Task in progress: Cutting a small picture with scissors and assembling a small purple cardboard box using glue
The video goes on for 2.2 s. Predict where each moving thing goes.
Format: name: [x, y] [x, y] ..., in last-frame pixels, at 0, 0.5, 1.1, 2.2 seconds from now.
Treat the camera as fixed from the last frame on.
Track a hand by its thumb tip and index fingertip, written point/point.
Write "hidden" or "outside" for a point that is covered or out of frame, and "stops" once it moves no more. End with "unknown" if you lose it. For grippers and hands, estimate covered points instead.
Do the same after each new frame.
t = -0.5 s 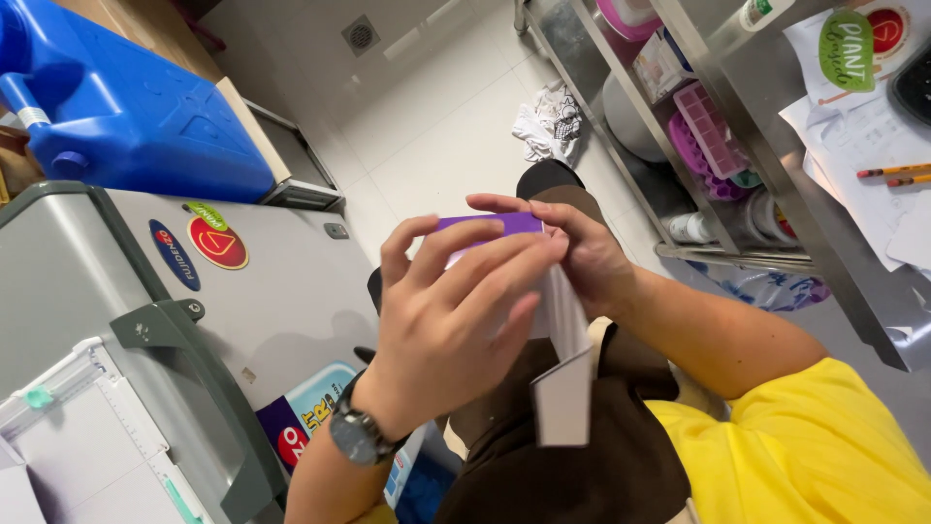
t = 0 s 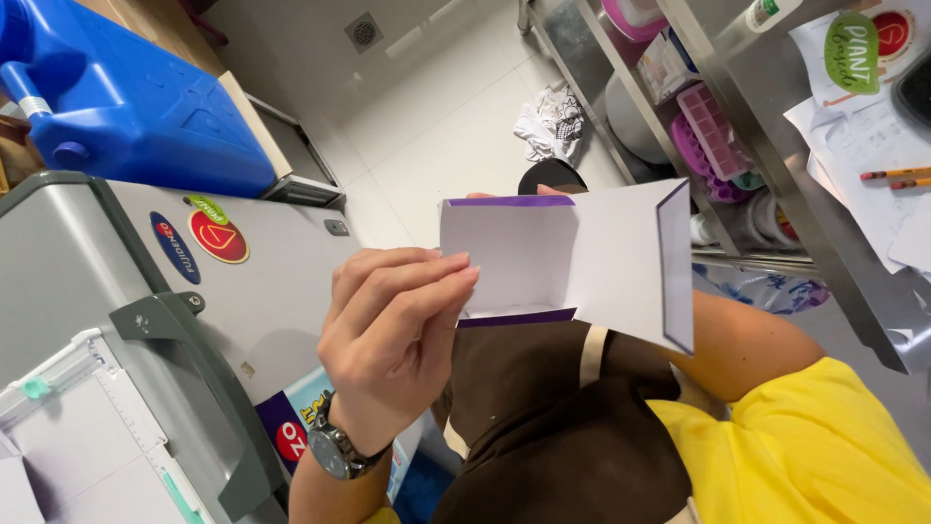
purple cardboard box: [538, 262] [531, 247] [519, 227] [531, 254]
left hand: [457, 276]/[469, 286] [461, 319]/[480, 266] [514, 303]/[492, 275] [509, 333]/[517, 340]
right hand: [540, 192]/[478, 187] [554, 168]/[513, 166] [553, 199]/[485, 204] [558, 181]/[508, 184]

